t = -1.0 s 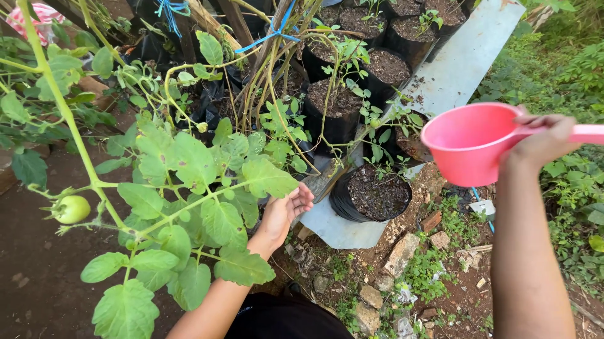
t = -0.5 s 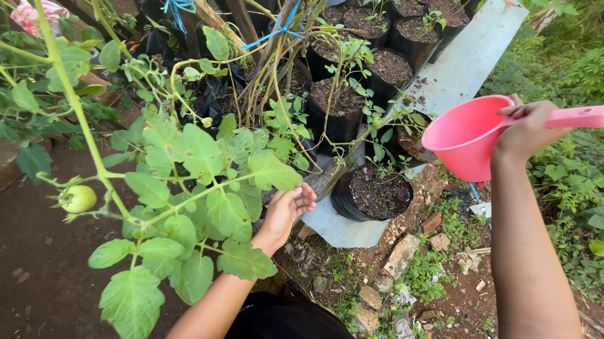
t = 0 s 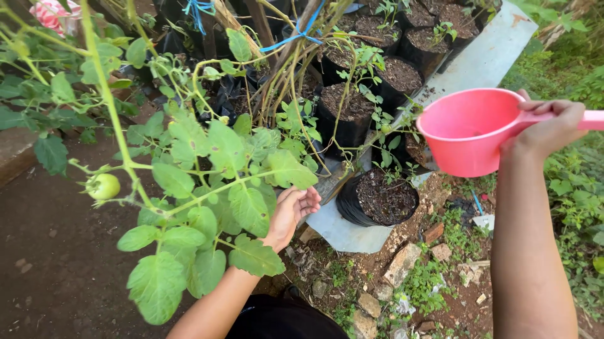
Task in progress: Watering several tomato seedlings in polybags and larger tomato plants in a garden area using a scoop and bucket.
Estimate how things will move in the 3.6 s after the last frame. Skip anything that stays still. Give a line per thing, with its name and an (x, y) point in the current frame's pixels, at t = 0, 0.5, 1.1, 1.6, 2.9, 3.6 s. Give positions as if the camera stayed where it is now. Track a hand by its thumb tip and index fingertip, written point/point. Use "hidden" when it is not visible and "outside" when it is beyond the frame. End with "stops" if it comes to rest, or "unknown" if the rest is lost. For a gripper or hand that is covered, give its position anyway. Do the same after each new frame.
pink plastic water scoop: (475, 131) (422, 108) (411, 99) (421, 104) (390, 87) (367, 90)
left hand: (303, 191)/(312, 193) (295, 196)/(302, 198) (284, 200)/(292, 197) (282, 208)/(292, 200) (239, 257)/(256, 243) (227, 270)/(240, 257)
right hand: (567, 103)/(556, 113) (474, 63)/(465, 75) (451, 52)/(440, 69) (480, 59)/(472, 70) (433, 27)/(435, 30) (378, 42)/(392, 19)

